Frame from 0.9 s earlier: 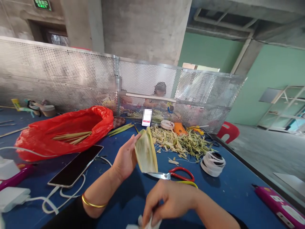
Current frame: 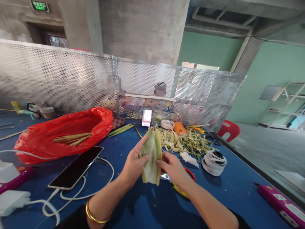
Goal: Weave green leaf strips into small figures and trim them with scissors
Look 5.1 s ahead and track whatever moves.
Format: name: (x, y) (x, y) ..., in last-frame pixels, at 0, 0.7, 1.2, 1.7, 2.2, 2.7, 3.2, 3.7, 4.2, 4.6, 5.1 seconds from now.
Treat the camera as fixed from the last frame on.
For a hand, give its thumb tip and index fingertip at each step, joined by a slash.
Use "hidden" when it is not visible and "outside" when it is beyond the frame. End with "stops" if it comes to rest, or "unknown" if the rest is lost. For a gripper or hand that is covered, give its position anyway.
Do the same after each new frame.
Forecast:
green corn husk leaf: (152, 157) (144, 147) (145, 145) (144, 147) (146, 146) (147, 146) (147, 144) (153, 148) (153, 147) (149, 148) (152, 150)
narrow yellowish husk strip: hidden hidden hidden hidden hidden hidden hidden hidden (159, 178) (164, 196) (160, 181)
left hand: (151, 156)/(147, 136) (153, 157)/(150, 154) (154, 157)/(151, 155) (157, 162)/(155, 158) (158, 164)/(156, 159) (158, 165)/(156, 159) (155, 156)/(152, 157) (155, 162)/(153, 165) (154, 157)/(152, 160) (151, 156)/(149, 160) (153, 157)/(153, 160)
right hand: (156, 160)/(157, 162) (178, 154)/(180, 157) (152, 168)/(157, 169) (158, 161)/(159, 164) (156, 163)/(158, 167) (156, 163)/(159, 168) (157, 167)/(160, 171) (159, 156)/(160, 160) (157, 161)/(158, 169) (154, 173)/(155, 183) (156, 168)/(157, 174)

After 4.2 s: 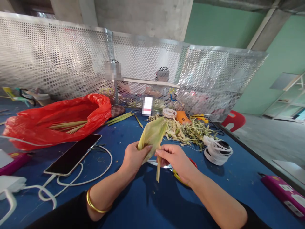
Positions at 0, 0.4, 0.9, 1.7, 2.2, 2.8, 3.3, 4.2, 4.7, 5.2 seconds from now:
green corn husk leaf: (152, 135) (147, 137) (151, 139) (157, 146) (148, 160) (147, 161) (145, 161) (146, 162) (143, 153) (149, 141)
narrow yellowish husk strip: (158, 167) (162, 188) (159, 170) (166, 168) (164, 173) (168, 174) (168, 173) (184, 127) hidden hidden
left hand: (153, 145)/(151, 149) (150, 144)/(147, 149) (152, 145)/(152, 148) (159, 150)/(160, 143) (159, 149)/(157, 146) (158, 146)/(157, 148) (155, 144)/(154, 149) (155, 147)/(152, 148) (149, 139)/(145, 140) (157, 146)/(155, 144)
right hand: (156, 150)/(157, 158) (152, 163)/(153, 173) (154, 157)/(156, 163) (162, 145)/(162, 152) (158, 148)/(158, 151) (160, 147)/(162, 158) (160, 149)/(162, 158) (190, 126)/(190, 128) (148, 165)/(151, 172) (155, 151)/(157, 154)

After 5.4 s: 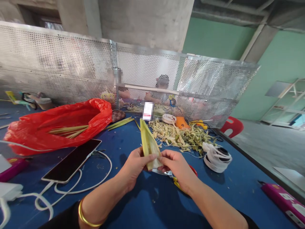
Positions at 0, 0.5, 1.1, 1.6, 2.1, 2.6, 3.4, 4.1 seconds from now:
green corn husk leaf: (150, 146) (150, 143) (151, 145) (152, 145) (152, 145) (149, 148) (158, 144) (154, 150)
pale green husk strip: hidden hidden hidden hidden hidden hidden (157, 172) (158, 184)
left hand: (158, 154)/(156, 150) (160, 161)/(159, 155) (161, 165)/(161, 159) (160, 167)/(161, 162) (160, 164)/(160, 158) (156, 151)/(155, 152) (157, 154)/(155, 159) (156, 150)/(154, 155)
right hand: (156, 156)/(158, 160) (156, 157)/(158, 161) (156, 161)/(158, 164) (156, 162)/(158, 166) (156, 160)/(159, 165) (155, 164)/(159, 170) (156, 153)/(158, 158) (154, 162)/(156, 166)

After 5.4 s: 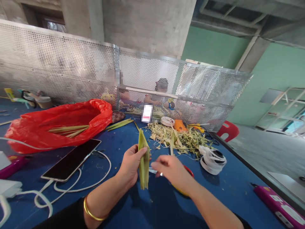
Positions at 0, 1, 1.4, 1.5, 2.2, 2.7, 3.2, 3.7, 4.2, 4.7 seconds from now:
green corn husk leaf: (144, 159) (155, 141) (155, 142) (154, 142) (155, 141) (159, 142) (160, 144) (153, 152) (154, 148) (155, 148)
pale green husk strip: hidden hidden hidden hidden hidden hidden (159, 162) (157, 175) (161, 176) (166, 178)
left hand: (149, 148)/(146, 148) (159, 160)/(157, 157) (160, 159)/(158, 159) (159, 158)/(157, 158) (159, 158)/(156, 158) (159, 156)/(154, 159) (157, 156)/(153, 160) (153, 155)/(152, 161) (152, 156)/(149, 164) (153, 155)/(151, 164)
right hand: (155, 161)/(158, 166) (156, 157)/(159, 164) (155, 158)/(157, 164) (154, 158)/(157, 164) (155, 158)/(157, 164) (155, 160)/(157, 167) (159, 153)/(164, 161) (151, 163)/(156, 170) (156, 158)/(160, 167) (160, 158)/(166, 166)

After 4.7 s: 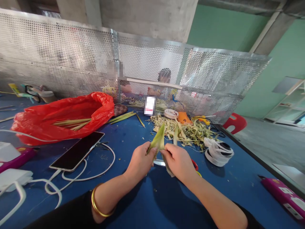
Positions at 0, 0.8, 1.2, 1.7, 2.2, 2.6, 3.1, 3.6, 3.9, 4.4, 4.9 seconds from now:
green corn husk leaf: (158, 140) (156, 148) (154, 149) (153, 152) (152, 146) (158, 136) (157, 135) (156, 135) (156, 135) (155, 141) (160, 152)
pale green husk strip: (169, 169) hidden hidden hidden (187, 138) stops
left hand: (156, 147)/(154, 155) (157, 149)/(158, 154) (158, 148)/(158, 154) (159, 149)/(159, 153) (156, 143)/(155, 147) (163, 149)/(159, 149) (159, 146)/(159, 150) (160, 145)/(160, 153) (160, 147)/(161, 153) (159, 144)/(160, 142) (165, 154)/(163, 148)
right hand: (163, 150)/(170, 158) (182, 136)/(183, 139) (190, 134)/(190, 139) (179, 135)/(180, 138) (156, 157)/(157, 162) (160, 154)/(162, 158) (161, 151)/(163, 154) (164, 150)/(162, 152) (158, 150)/(162, 153) (160, 149)/(163, 153) (167, 142)/(164, 146)

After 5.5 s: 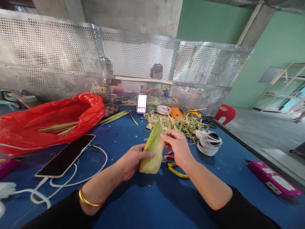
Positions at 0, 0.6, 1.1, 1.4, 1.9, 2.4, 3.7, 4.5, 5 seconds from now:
green corn husk leaf: (153, 150) (155, 153) (144, 136) (143, 138) (144, 140) (143, 139) stops
left hand: (157, 155)/(159, 149) (158, 158)/(156, 152) (147, 138)/(144, 138) (151, 145)/(150, 139) (151, 149)/(150, 142) (152, 153)/(148, 143) (150, 154)/(148, 147) stops
right hand: (161, 135)/(163, 138) (166, 132)/(168, 132) (151, 146)/(151, 148) (152, 147)/(153, 149) (153, 151)/(154, 150) (153, 153)/(152, 153) (154, 153)/(150, 154) (155, 157)/(153, 159) (154, 155)/(152, 157)

